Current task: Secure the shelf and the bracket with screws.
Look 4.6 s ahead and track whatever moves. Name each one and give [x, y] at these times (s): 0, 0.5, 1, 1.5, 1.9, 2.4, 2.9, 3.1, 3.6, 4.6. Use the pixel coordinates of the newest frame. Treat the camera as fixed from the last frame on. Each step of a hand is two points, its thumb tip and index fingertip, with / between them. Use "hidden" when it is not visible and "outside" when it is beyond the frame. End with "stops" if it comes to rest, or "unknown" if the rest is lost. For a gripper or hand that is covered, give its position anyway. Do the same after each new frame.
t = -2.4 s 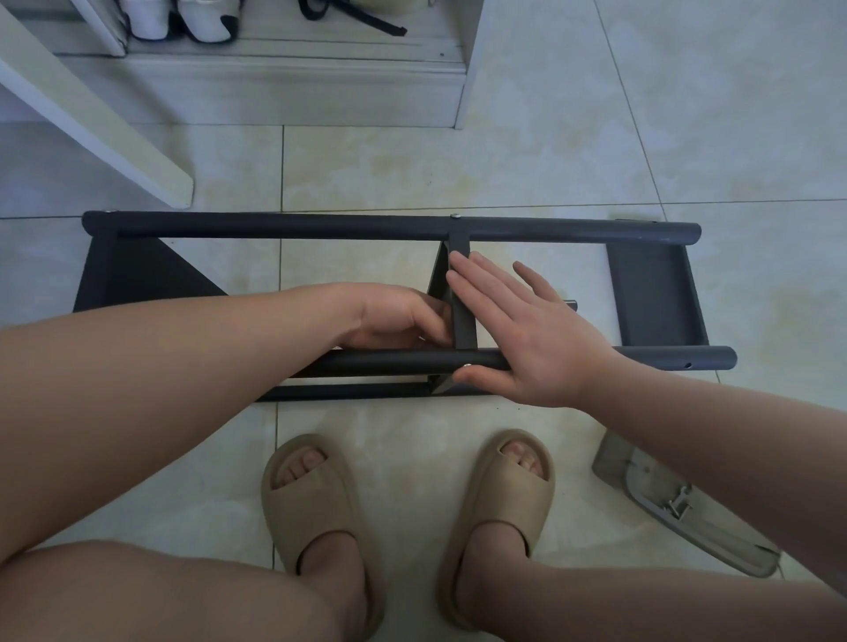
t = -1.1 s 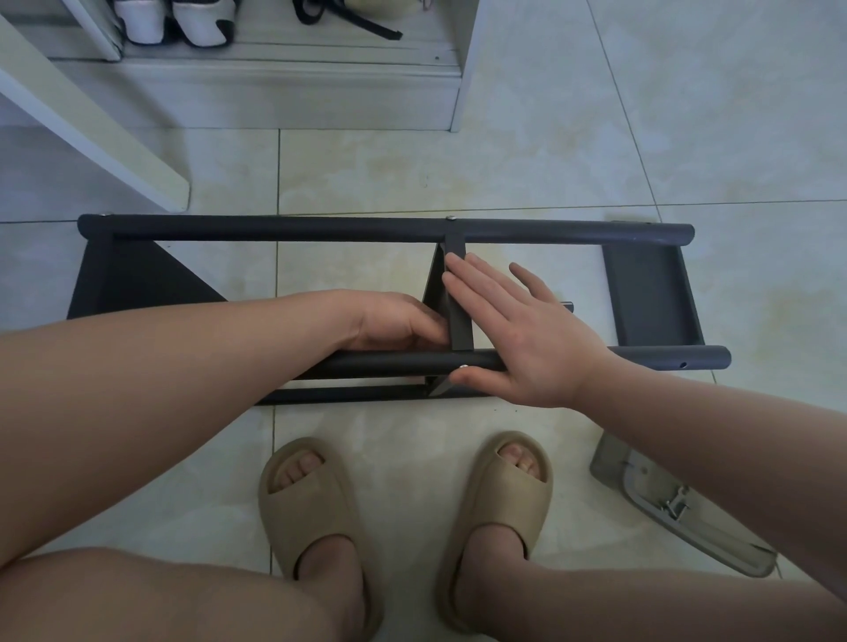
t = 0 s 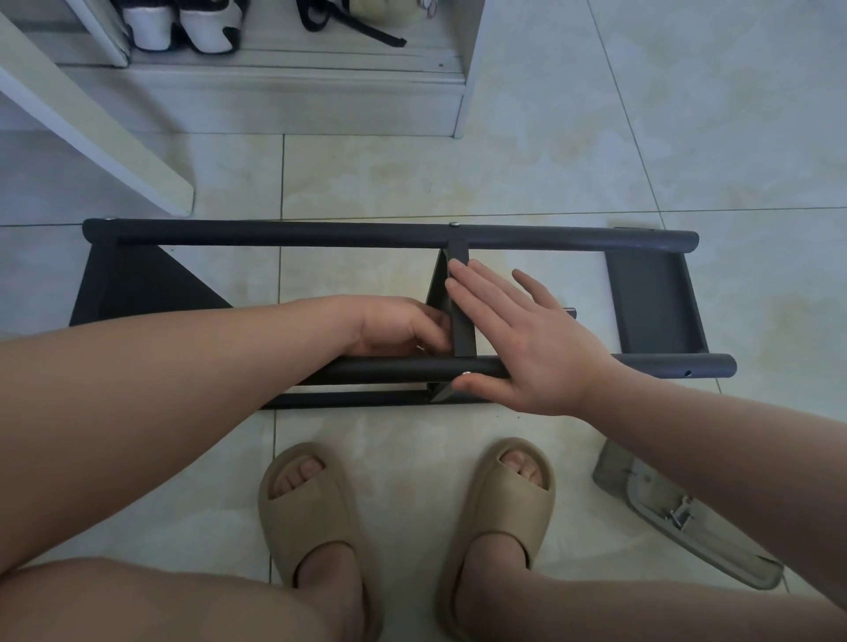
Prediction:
left hand: [442, 358]/[458, 354] [443, 356]/[462, 357] [448, 354]/[464, 358] [442, 356]/[458, 355] [441, 357]/[458, 359] [444, 355]/[457, 360] [449, 357]/[459, 367] [443, 357]/[458, 361] [443, 359]/[453, 365] [424, 364]/[389, 388]

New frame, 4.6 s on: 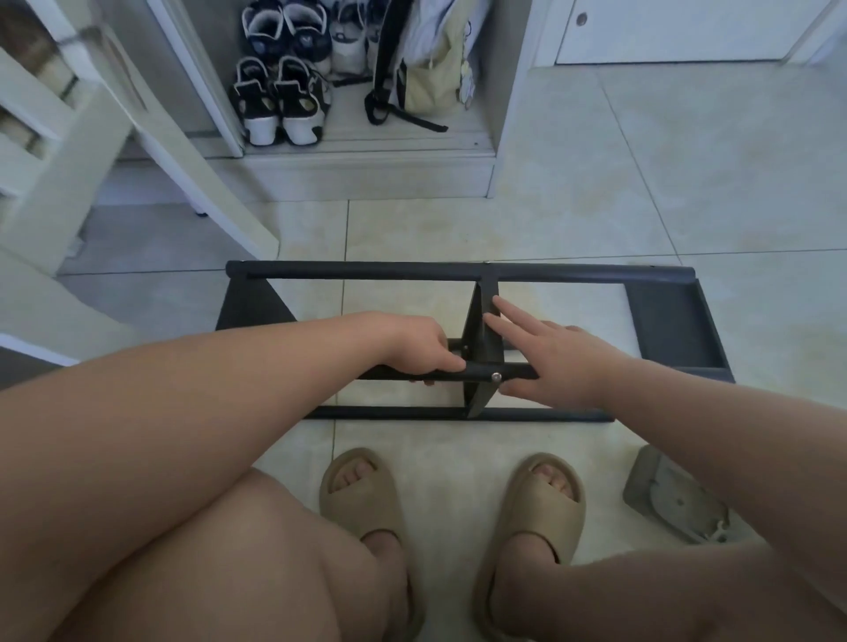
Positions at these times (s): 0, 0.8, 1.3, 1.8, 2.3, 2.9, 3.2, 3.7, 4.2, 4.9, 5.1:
black metal shelf rack: [480, 344] [479, 332] [468, 298] [465, 308] [459, 295] stops
small silver screw: hidden hidden hidden hidden hidden hidden hidden hidden hidden [649, 409] [579, 374]
left hand: [463, 362]/[436, 382] [425, 301]/[424, 289] [412, 215]/[418, 206] [417, 223]/[418, 217] [519, 291]/[518, 263] [654, 476]/[669, 462] [643, 480]/[652, 484] [636, 466]/[652, 479] [638, 467]/[650, 480] [581, 376]/[591, 362] [511, 329]/[513, 315]
right hand: [494, 381]/[486, 309] [558, 307]/[537, 294] [523, 220]/[508, 200] [493, 229]/[492, 216] [590, 302]/[591, 264] [715, 493]/[712, 480] [719, 521]/[719, 508] [718, 544]/[707, 521] [729, 551]/[710, 545] [657, 420]/[645, 412] [588, 389]/[586, 382]

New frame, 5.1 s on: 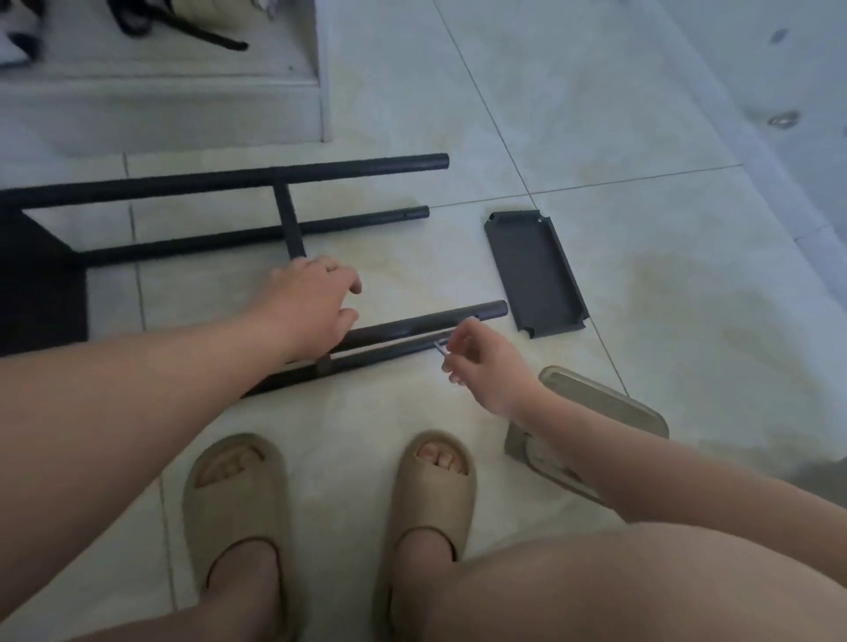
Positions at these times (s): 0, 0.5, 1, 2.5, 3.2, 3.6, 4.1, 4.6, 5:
small silver screw: [441, 348] [332, 360] [312, 346] [308, 351] stops
left hand: [353, 309]/[355, 290] [304, 314]/[287, 340] [323, 320]/[310, 347] [325, 321]/[311, 349] [320, 318]/[309, 349] [318, 318]/[310, 349] stops
right hand: [453, 363]/[449, 357] [354, 369]/[342, 363] [337, 364]/[329, 356] [320, 364]/[321, 360] [313, 363]/[311, 361] [305, 358]/[315, 321] [305, 352]/[324, 338] stops

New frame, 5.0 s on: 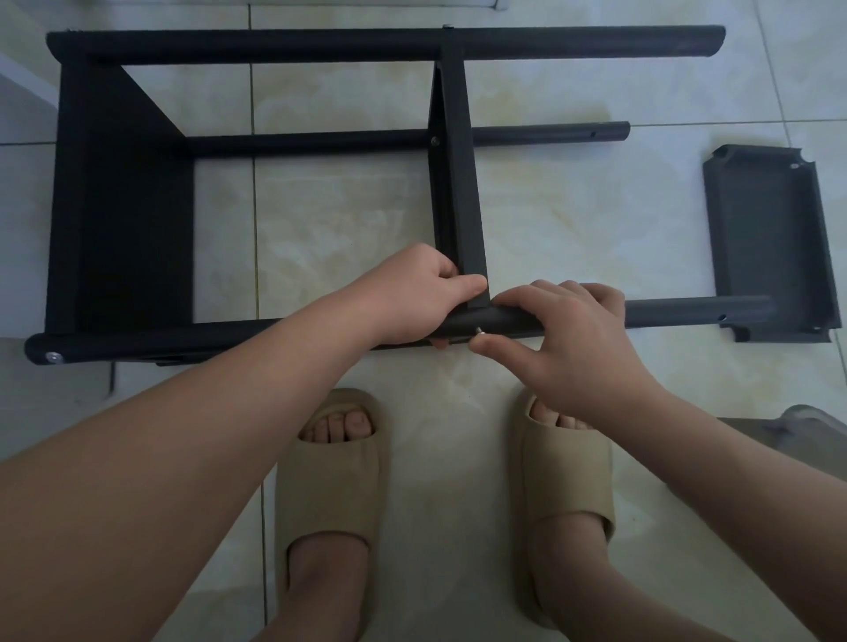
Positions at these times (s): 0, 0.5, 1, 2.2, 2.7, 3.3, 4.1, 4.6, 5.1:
left hand: [483, 276]/[463, 315] [481, 278]/[454, 314] [480, 278]/[447, 313] [479, 279]/[457, 311] [480, 282]/[451, 314] [485, 259]/[455, 233] [768, 559]/[776, 513] [734, 533]/[732, 513] [743, 543]/[754, 513]
right hand: [472, 329]/[487, 309] [481, 336]/[497, 336] [478, 343]/[492, 338] [470, 332]/[503, 308] [473, 328]/[496, 313] [578, 374]/[568, 294] outside [785, 491]/[776, 475] [789, 483]/[791, 487]

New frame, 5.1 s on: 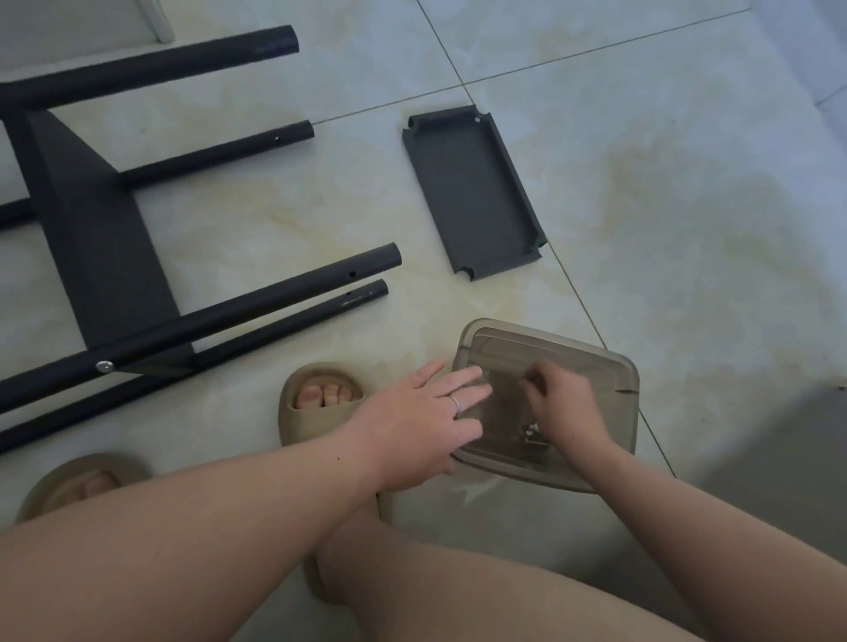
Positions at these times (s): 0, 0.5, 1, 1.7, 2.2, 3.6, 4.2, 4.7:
small silver nut: hidden [377, 299] [71, 296] hidden hidden hidden hidden hidden
left hand: [458, 456]/[470, 425] [330, 254]/[369, 310] [87, 287]/[120, 280] [106, 332]/[111, 340] [102, 348]/[126, 351] [113, 356]/[103, 360] stops
right hand: [526, 385]/[528, 388] [383, 309]/[381, 306] [111, 292]/[104, 263] [61, 381]/[64, 262] [77, 388]/[36, 275] [61, 388]/[44, 275] stops

